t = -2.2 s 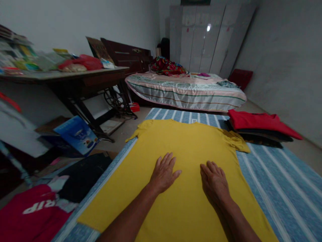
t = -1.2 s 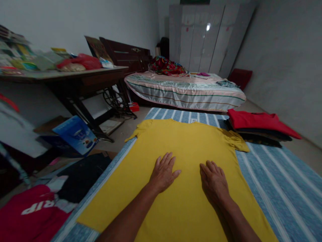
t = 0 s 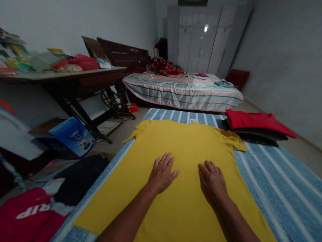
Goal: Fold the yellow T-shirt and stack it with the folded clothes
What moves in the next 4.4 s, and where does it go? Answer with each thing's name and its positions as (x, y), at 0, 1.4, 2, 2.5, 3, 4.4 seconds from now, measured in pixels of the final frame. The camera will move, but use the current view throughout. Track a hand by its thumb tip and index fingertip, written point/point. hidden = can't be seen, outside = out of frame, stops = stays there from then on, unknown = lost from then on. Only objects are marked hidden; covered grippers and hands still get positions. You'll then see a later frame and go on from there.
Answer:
right hand: (202, 171)/(199, 165) (202, 171)/(199, 165) (202, 171)/(199, 166) (202, 172)/(200, 165) (197, 175)/(202, 164) (251, 208)/(253, 200)

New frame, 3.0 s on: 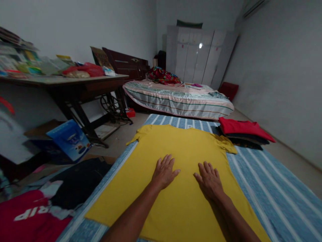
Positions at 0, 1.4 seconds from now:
right hand: (196, 174)/(200, 165) (243, 201)/(244, 196)

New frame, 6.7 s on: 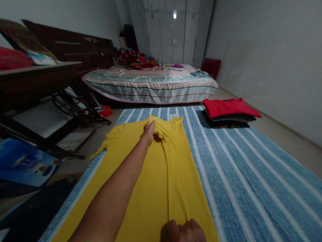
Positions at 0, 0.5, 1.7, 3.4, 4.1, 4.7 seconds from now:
yellow T-shirt: (153, 172) (153, 171) (150, 151) (151, 146) stops
left hand: (156, 121)/(156, 122) (156, 127)/(155, 124) (149, 127)/(148, 120) (177, 117)/(175, 117) (163, 124)/(160, 124) (157, 122)/(157, 124)

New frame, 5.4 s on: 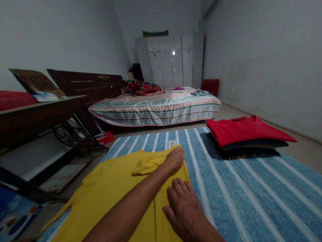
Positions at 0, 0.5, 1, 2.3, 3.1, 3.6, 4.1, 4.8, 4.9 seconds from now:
yellow T-shirt: (139, 199) (138, 199) (139, 203) (134, 210) (135, 214) (134, 215) stops
left hand: (183, 156)/(184, 154) (185, 154)/(183, 149) (182, 156)/(182, 151) (144, 166)/(142, 166) (138, 184)/(136, 187) (134, 194)/(137, 193) (139, 204)/(143, 201) (146, 213)/(146, 221) (148, 215)/(147, 222)

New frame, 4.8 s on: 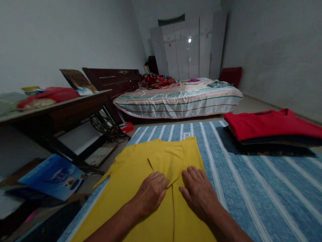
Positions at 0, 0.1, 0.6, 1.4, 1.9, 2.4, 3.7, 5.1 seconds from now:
yellow T-shirt: (154, 188) (154, 188) (155, 188) (153, 188) (153, 188) (153, 188) (153, 188) (151, 180)
left hand: (164, 187)/(164, 192) (166, 189)/(165, 194) (171, 181)/(167, 186) (155, 158)/(150, 159) (156, 154)/(153, 153) (151, 152)/(152, 151) (151, 156)/(153, 156) (192, 154)/(188, 146)

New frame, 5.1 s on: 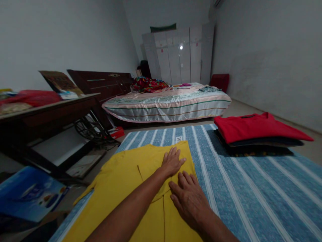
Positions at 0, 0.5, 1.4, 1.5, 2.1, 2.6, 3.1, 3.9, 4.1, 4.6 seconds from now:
yellow T-shirt: (142, 190) (141, 185) (142, 181) (142, 183) (152, 206) stops
left hand: (185, 159)/(181, 151) (191, 152)/(188, 147) (193, 149)/(189, 144) (191, 152)/(187, 146) (173, 171)/(162, 160) (166, 184)/(158, 170) (154, 210)/(154, 194) outside unknown
right hand: (173, 195)/(170, 183) (172, 195)/(170, 180) (171, 194)/(171, 177) (171, 195)/(171, 178) (176, 198)/(173, 185) (177, 199)/(175, 186) (178, 198)/(175, 185) outside/(177, 233) outside outside

